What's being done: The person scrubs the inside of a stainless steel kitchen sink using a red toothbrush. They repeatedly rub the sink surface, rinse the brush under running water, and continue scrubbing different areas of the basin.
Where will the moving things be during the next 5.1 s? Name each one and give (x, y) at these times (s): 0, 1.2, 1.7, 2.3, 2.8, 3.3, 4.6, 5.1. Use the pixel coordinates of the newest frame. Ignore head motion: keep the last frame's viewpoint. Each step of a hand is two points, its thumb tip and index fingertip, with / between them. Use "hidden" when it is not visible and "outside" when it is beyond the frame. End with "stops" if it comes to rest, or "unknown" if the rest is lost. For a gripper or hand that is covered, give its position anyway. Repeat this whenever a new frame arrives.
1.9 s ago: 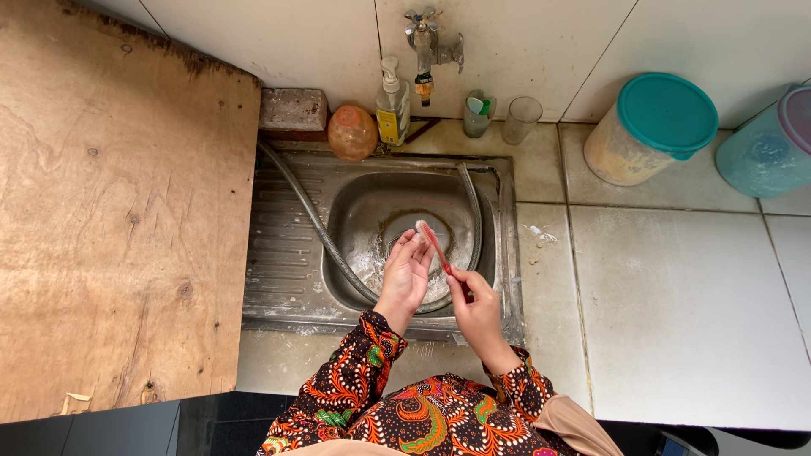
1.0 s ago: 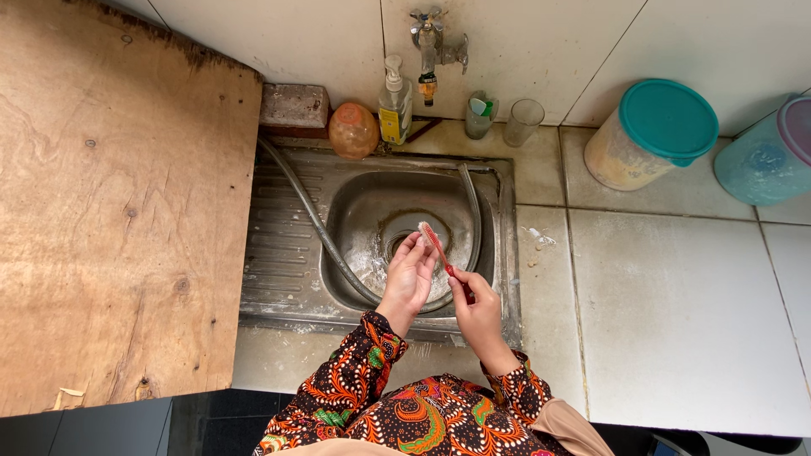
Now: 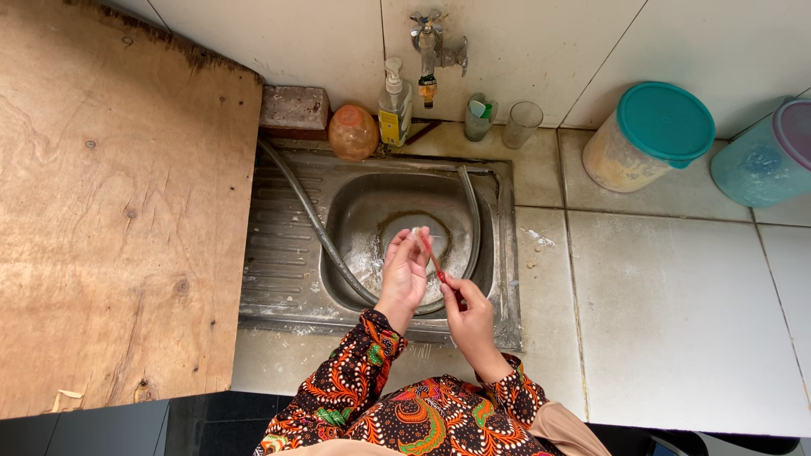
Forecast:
red toothbrush: (440, 271) (469, 262) (547, 274) (569, 272) (578, 271) (555, 261) (459, 273) (454, 277)
small pale jewelry piece: (417, 232) (430, 244) hidden hidden hidden hidden hidden hidden
small pale jewelry piece: (533, 234) (533, 234) hidden hidden hidden (546, 212) (439, 247) (433, 253)
left hand: (410, 237)/(407, 232) (428, 245)/(425, 235) (503, 253)/(502, 245) (526, 234)/(528, 232) (530, 229)/(535, 223) (533, 220)/(532, 212) (435, 254)/(401, 220) (434, 260)/(402, 225)
right hand: (443, 289)/(444, 280) (471, 278)/(471, 267) (544, 289)/(544, 282) (566, 286)/(566, 280) (575, 284)/(576, 278) (552, 276)/(554, 267) (463, 291)/(463, 284) (458, 290)/(458, 284)

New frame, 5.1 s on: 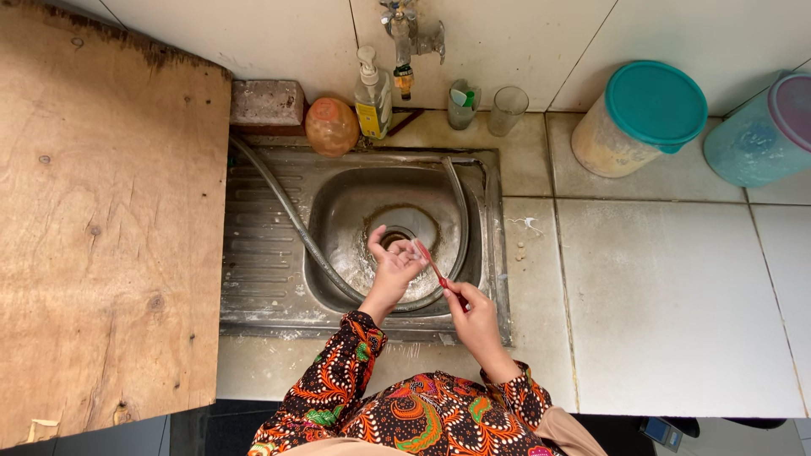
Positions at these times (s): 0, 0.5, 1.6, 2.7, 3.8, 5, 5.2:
red toothbrush: (441, 279) (439, 276) outside (411, 26) (379, 13) (422, 167) (417, 150)
left hand: (420, 261)/(386, 226) (413, 252)/(380, 218) (405, 166)/(403, 158) (411, 147)/(408, 143) (411, 135)/(409, 132) (400, 142)/(397, 138) (400, 147)/(399, 142)
right hand: (446, 292)/(446, 285) (447, 291)/(445, 281) (378, 13)/(395, 14) (400, 39)/(420, 33) (379, 25)/(393, 6) (419, 173)/(421, 173) (418, 153)/(414, 157)

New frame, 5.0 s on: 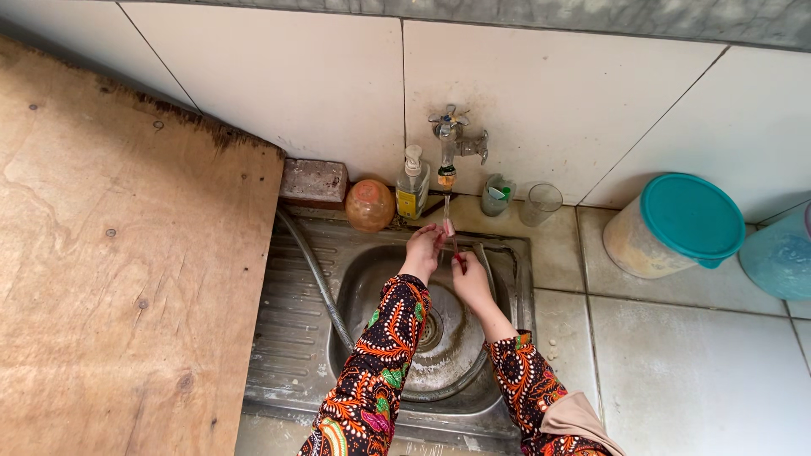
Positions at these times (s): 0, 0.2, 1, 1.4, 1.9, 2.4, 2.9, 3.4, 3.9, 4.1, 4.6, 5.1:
red toothbrush: (457, 253) (453, 236) (455, 243) (469, 248) (467, 254) (463, 244) (473, 264) (478, 306) (478, 313) (479, 319) (461, 351) (451, 354)
small pale jewelry piece: hidden hidden hidden hidden hidden hidden hidden (430, 302) (424, 319) (426, 319) (425, 329) (419, 335)
left hand: (436, 226)/(434, 221) (436, 231)/(435, 225) (439, 220)/(436, 214) (438, 217)/(435, 209) (438, 221)/(427, 209) (438, 222)/(428, 210) (432, 221)/(425, 210) (428, 307)/(422, 274) (423, 326)/(417, 277) (426, 328)/(419, 276) (426, 332)/(402, 278) (419, 341)/(386, 284)
right hand: (454, 259)/(456, 258) (454, 239)/(449, 242) (453, 244)/(452, 239) (468, 252)/(470, 246) (462, 260)/(461, 247) (464, 253)/(464, 239) (475, 275)/(474, 261) (479, 316)/(477, 299) (481, 330)/(479, 309) (482, 334)/(479, 311) (465, 361)/(460, 347) (456, 368)/(452, 354)

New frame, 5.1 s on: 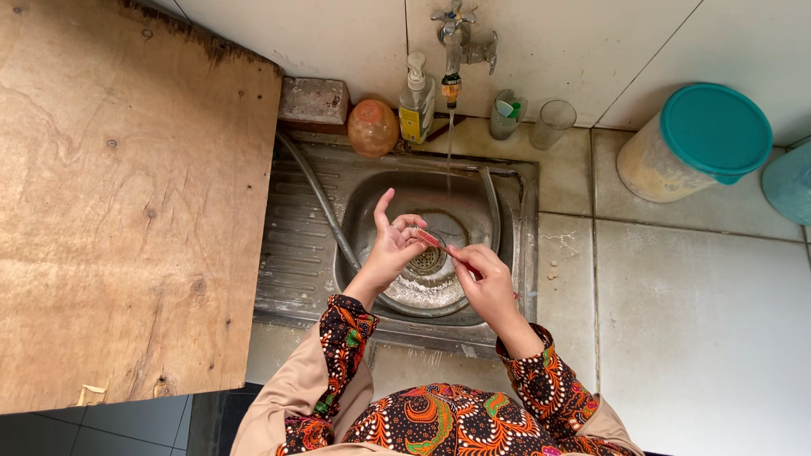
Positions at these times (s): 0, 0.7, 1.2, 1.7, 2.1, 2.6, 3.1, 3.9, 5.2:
red toothbrush: (451, 252) (463, 254) (465, 262) (466, 265) (465, 267) (478, 263) (595, 274) (608, 270) (504, 199)
small pale jewelry piece: (421, 239) (430, 240) (428, 244) (428, 244) (425, 242) (455, 253) hidden hidden hidden
left hand: (421, 244)/(389, 191) (427, 245)/(392, 197) (430, 248)/(396, 199) (428, 246)/(390, 197) (425, 245)/(386, 196) (452, 257)/(420, 207) (530, 246)/(532, 208) (544, 235)/(576, 210) (449, 147)/(443, 143)
right hand: (455, 265)/(452, 253) (466, 266)/(462, 254) (467, 268)/(464, 258) (468, 273)/(465, 261) (465, 272)/(464, 261) (477, 268)/(476, 256) (592, 278)/(595, 270) (603, 275)/(606, 265) (506, 205)/(506, 196)

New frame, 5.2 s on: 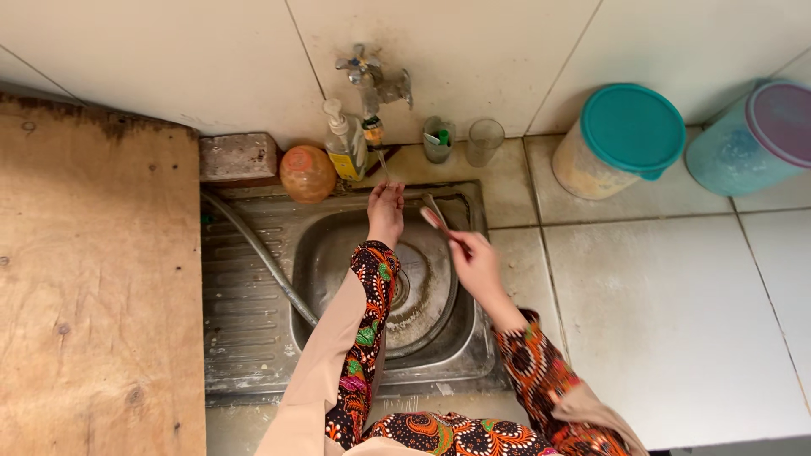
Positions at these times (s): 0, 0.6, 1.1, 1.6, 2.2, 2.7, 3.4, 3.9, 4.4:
red toothbrush: (451, 237) (405, 199) (395, 172) (417, 197) (414, 193) (420, 205) (438, 312) (442, 351) (433, 350)
small pale jewelry piece: hidden hidden hidden hidden hidden (386, 195) (381, 297) (396, 320) (399, 319)
left hand: (392, 184)/(385, 179) (382, 187)/(376, 182) (383, 190)/(378, 186) (389, 183)/(387, 178) (394, 181)/(391, 174) (382, 197)/(381, 188) (374, 291)/(379, 275) (388, 314)/(390, 296) (394, 312)/(389, 296)
right hand: (454, 244)/(453, 233) (405, 202)/(406, 197) (389, 170)/(393, 175) (417, 205)/(415, 197) (415, 198)/(413, 190) (420, 210)/(421, 202) (443, 321)/(439, 308) (443, 359)/(439, 344) (438, 357)/(434, 348)

